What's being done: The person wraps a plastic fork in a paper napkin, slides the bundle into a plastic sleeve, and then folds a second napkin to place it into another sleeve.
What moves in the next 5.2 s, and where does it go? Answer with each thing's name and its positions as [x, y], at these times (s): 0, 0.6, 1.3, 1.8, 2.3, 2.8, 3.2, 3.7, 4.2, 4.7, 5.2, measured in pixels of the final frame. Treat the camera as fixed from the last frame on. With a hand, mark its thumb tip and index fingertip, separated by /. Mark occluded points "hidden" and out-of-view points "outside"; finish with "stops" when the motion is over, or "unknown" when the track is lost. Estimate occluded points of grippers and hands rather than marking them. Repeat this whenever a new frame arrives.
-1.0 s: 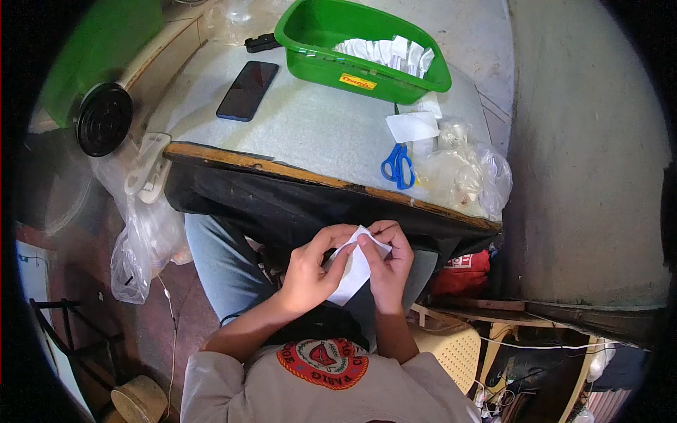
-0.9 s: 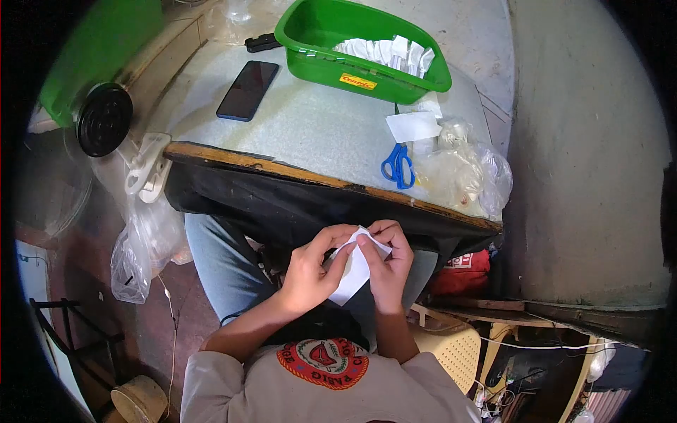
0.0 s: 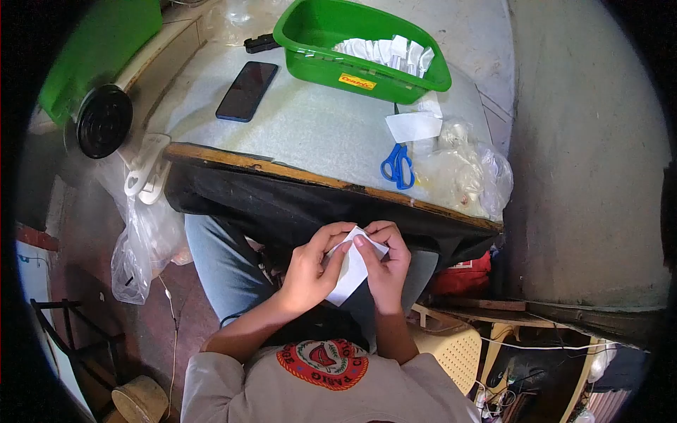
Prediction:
white paper napkin: [350, 266] [350, 268] [351, 269] [351, 269] [350, 269] [350, 269] [350, 269] [350, 268] [345, 263] [345, 263] [350, 241]
left hand: [345, 246]/[348, 225] [344, 245]/[350, 230] [345, 245]/[350, 233] [346, 245]/[350, 232] [346, 246]/[350, 233] [345, 243]/[349, 233] [345, 243]/[350, 227] [342, 245]/[347, 228] [330, 242]/[353, 231] [342, 250]/[353, 230] [341, 243]/[347, 207]
right hand: [357, 240]/[370, 243] [355, 239]/[368, 240] [357, 239]/[369, 242] [356, 239]/[369, 242] [357, 239]/[370, 242] [357, 238]/[366, 241] [357, 238]/[368, 241] [358, 237]/[374, 235] [367, 240]/[376, 231] [367, 247]/[368, 242] [358, 239]/[359, 234]

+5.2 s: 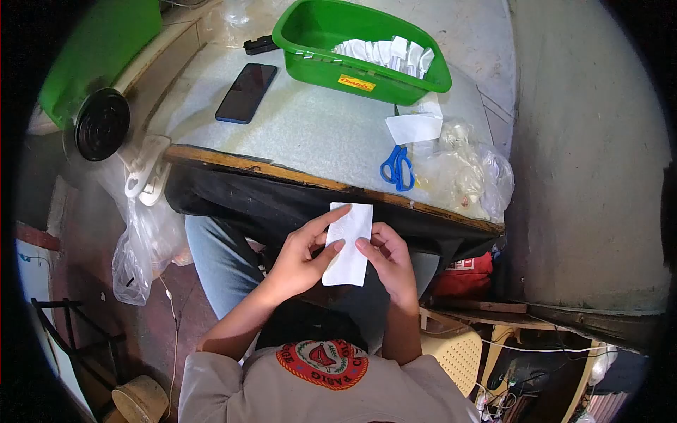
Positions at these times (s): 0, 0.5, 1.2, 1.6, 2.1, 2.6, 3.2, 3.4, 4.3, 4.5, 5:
white paper napkin: [348, 243] [351, 226] [354, 223] [353, 220] [353, 218] [350, 217] stops
left hand: [340, 245]/[346, 209] [331, 238]/[333, 188] [332, 238]/[336, 187] [332, 239]/[336, 186] [333, 239]/[335, 184] [333, 237]/[329, 183] stops
right hand: [356, 242]/[358, 236] [362, 251]/[370, 238] [347, 270]/[360, 241] [353, 267]/[362, 249] [363, 255]/[361, 247] [350, 264]/[357, 245] [357, 258]/[357, 245] [360, 256]/[358, 246] [355, 257]/[353, 251] [356, 257]/[355, 248] [357, 253]/[358, 248]

